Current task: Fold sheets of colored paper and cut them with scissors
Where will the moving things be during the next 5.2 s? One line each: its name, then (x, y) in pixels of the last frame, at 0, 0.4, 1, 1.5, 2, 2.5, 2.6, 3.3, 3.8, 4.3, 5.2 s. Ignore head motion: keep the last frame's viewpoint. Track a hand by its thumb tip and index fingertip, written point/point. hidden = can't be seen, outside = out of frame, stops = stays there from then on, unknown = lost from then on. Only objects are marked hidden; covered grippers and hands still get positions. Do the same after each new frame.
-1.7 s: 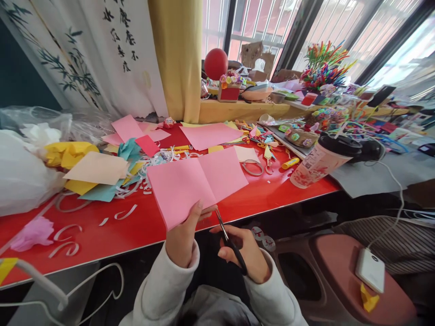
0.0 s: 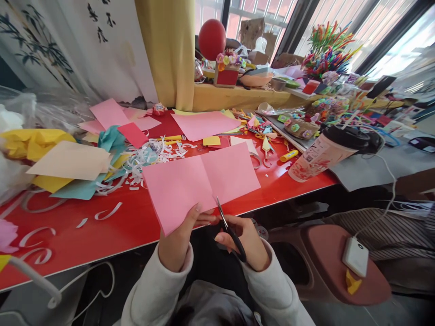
black-handled scissors: (228, 230) (226, 226) (224, 226) (223, 227) (222, 224) (223, 220) (224, 219) (240, 211) (242, 216) (239, 207) (233, 207)
creased pink paper sheet: (203, 185) (202, 182) (200, 190) (199, 191) (201, 193) (199, 194) (200, 193) (209, 194) (210, 205) (206, 208) (210, 211)
left hand: (201, 204)/(206, 209) (200, 204)/(204, 215) (200, 210)/(205, 225) (200, 212)/(204, 232) (199, 215)/(203, 232) (202, 215)/(195, 241) (201, 216)/(201, 235) (153, 200)/(163, 173) (203, 199)/(213, 191) (202, 196)/(215, 185) (206, 200)/(217, 190)
right hand: (211, 238)/(212, 228) (210, 236)/(214, 231) (208, 233)/(213, 230) (206, 235)/(208, 226) (206, 229)/(208, 226) (207, 225)/(211, 227) (209, 224)/(214, 228) (225, 223)/(230, 218) (230, 232)/(231, 222) (229, 220)/(238, 222) (224, 219)/(229, 218)

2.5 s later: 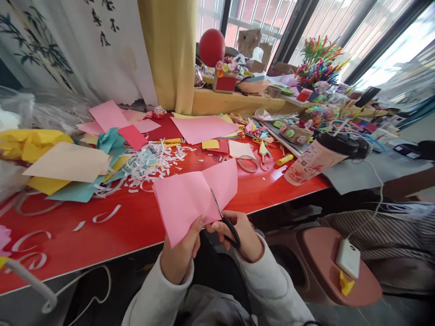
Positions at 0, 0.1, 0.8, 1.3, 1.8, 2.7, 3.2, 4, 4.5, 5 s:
black-handled scissors: (226, 222) (227, 220) (241, 213) (243, 218) (240, 209) (235, 209) (235, 210) (233, 214) (227, 212) (250, 219)
creased pink paper sheet: (200, 197) (201, 196) (210, 197) (211, 207) (207, 210) (211, 214) (211, 209) (212, 224) (206, 227) (204, 205)
left hand: (203, 218)/(197, 243) (203, 218)/(203, 237) (158, 202)/(165, 175) (205, 202)/(214, 193) (204, 198)/(215, 187) (207, 203)/(217, 193) (205, 202)/(215, 189) (208, 208)/(219, 194) (206, 210)/(217, 197) (196, 186)/(195, 175)
right hand: (208, 227)/(212, 229) (210, 226)/(215, 229) (227, 225)/(230, 220) (231, 234)/(231, 224) (230, 221)/(239, 224) (225, 221)/(230, 220) (224, 223)/(224, 222) (218, 222)/(211, 212) (214, 221)/(215, 220) (243, 221)/(232, 219)

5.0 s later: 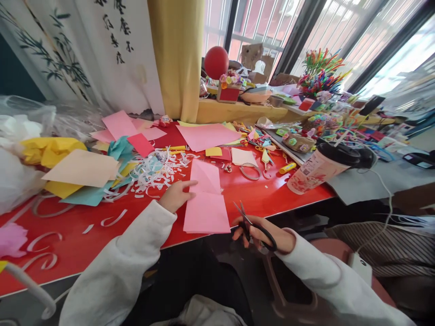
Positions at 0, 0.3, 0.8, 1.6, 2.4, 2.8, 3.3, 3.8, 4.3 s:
black-handled scissors: (251, 227) (257, 229) (257, 212) (257, 187) (257, 187) (257, 187) (257, 185) (259, 196) (225, 226)
creased pink paper sheet: (207, 211) (204, 212) (200, 225) (217, 205) (207, 208) stops
pink paper piece: (205, 175) (201, 177) (199, 174) (194, 178) (215, 209) (196, 209) (191, 207) (185, 187) (192, 178)
left hand: (199, 193)/(199, 181) (195, 189)/(199, 183) (199, 195)/(201, 175) (181, 174)/(183, 167) (197, 242)/(201, 212) (165, 204)/(160, 201) (169, 211)/(165, 208) (162, 195)/(160, 192) (173, 180)/(173, 175)
right hand: (244, 229)/(234, 226) (243, 231)/(247, 217) unknown

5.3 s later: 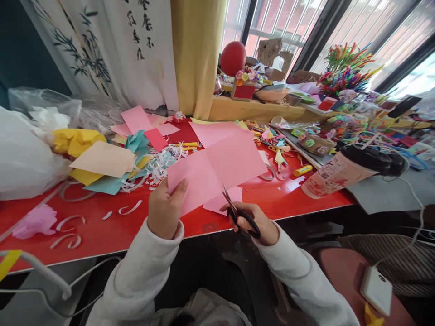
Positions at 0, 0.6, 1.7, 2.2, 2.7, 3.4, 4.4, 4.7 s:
pink paper piece: (215, 170) (219, 171) (217, 172) (221, 180) (220, 181) (223, 188) (217, 198) (216, 199)
left hand: (188, 179)/(185, 172) (190, 182)/(186, 173) (185, 188)/(182, 175) (189, 194)/(188, 188) (189, 193)/(188, 187) (194, 199)/(192, 188) (199, 204)/(199, 197) (200, 206)/(199, 197)
right hand: (236, 221)/(223, 213) (238, 224)/(227, 214) (229, 224)/(222, 219) (231, 222)/(220, 217) (222, 223)/(224, 218) (223, 220)/(233, 231) (222, 216)/(233, 221) (222, 212)/(233, 222)

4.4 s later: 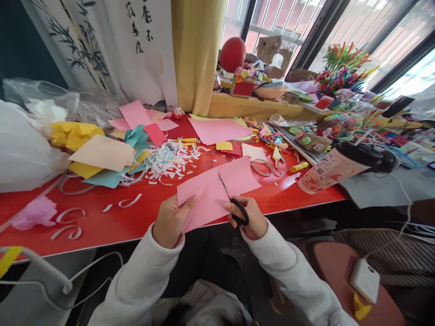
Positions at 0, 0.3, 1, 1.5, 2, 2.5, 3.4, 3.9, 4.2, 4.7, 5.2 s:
black-handled scissors: (233, 201) (233, 201) (234, 200) (232, 201) (230, 202) (256, 227) (267, 190) stops
pink paper piece: (216, 190) (215, 191) (209, 199) (206, 203) (198, 209) (209, 191) (223, 168) (267, 128) (255, 144) (259, 149) (259, 149)
left hand: (199, 196)/(198, 190) (200, 197)/(199, 190) (203, 200)/(202, 194) (203, 201)/(202, 197) (191, 204)/(190, 198) unknown
right hand: (221, 207)/(232, 213) (221, 204)/(231, 213) (223, 202)/(227, 212) (221, 202)/(228, 215) (219, 206)/(222, 215) (247, 234)/(245, 217) (242, 175)/(248, 165) (278, 126)/(277, 133) (262, 141)/(264, 140) (258, 168)/(254, 169) (250, 226)/(248, 211)

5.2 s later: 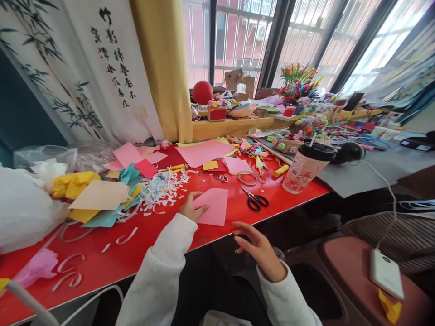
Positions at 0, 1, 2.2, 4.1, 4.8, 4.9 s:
black-handled scissors: (254, 199) (254, 199) (255, 202) (241, 216) (222, 244) (220, 243)
creased pink paper sheet: (211, 206) (226, 241) (197, 216) (207, 201) (188, 198) (181, 199)
left hand: (211, 205)/(204, 196) (205, 241)/(200, 206) (193, 210)/(192, 197) unknown
right hand: (237, 236)/(235, 223) (239, 236)/(246, 249) (258, 209)/(260, 201) (226, 204)/(244, 194) (207, 260)/(202, 246) (206, 255)/(201, 243)

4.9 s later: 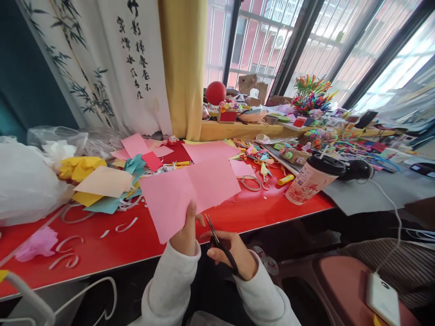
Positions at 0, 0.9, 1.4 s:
creased pink paper sheet: (191, 193) (201, 199) (202, 199)
left hand: (197, 201)/(201, 222) (202, 207)/(205, 237) (202, 207)/(206, 238)
right hand: (205, 254)/(200, 241) (205, 246)/(203, 239) (204, 244)/(206, 241)

